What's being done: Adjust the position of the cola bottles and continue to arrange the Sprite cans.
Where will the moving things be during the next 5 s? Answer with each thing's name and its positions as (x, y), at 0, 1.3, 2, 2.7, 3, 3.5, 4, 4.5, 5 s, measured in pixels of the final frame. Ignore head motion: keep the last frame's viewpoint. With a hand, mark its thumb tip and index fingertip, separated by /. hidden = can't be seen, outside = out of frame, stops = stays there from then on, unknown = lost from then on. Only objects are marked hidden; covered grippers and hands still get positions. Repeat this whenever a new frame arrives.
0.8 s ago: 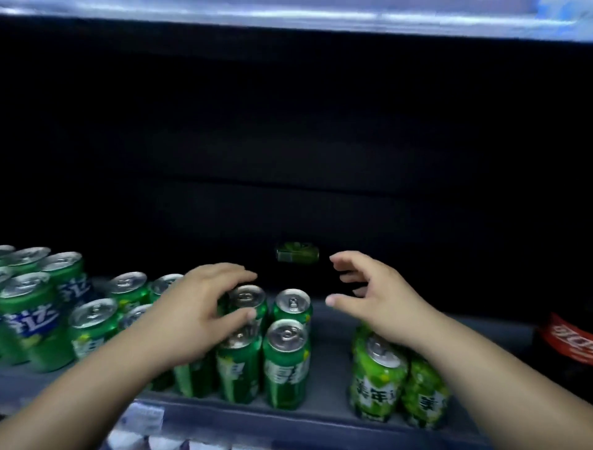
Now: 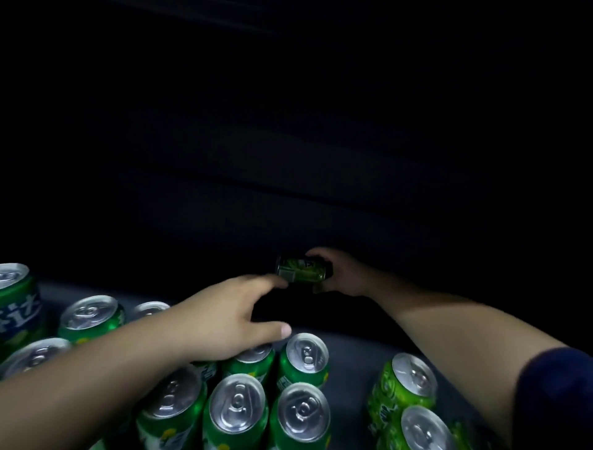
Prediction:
light green Mirinda can: (304, 269) (290, 284) (403, 296) outside outside (502, 429) (464, 396) (476, 401) (503, 423)
left hand: (292, 329)/(291, 277) (290, 313)/(271, 250) (435, 381)/(375, 285) outside outside outside/(469, 380) outside/(448, 369) outside/(446, 370) outside/(466, 404)
right hand: (317, 295)/(310, 257) (312, 300)/(302, 265) (394, 332)/(416, 257) outside outside/(546, 407) (508, 417)/(506, 364) (469, 403)/(468, 372) (488, 407)/(477, 362) outside/(489, 409)

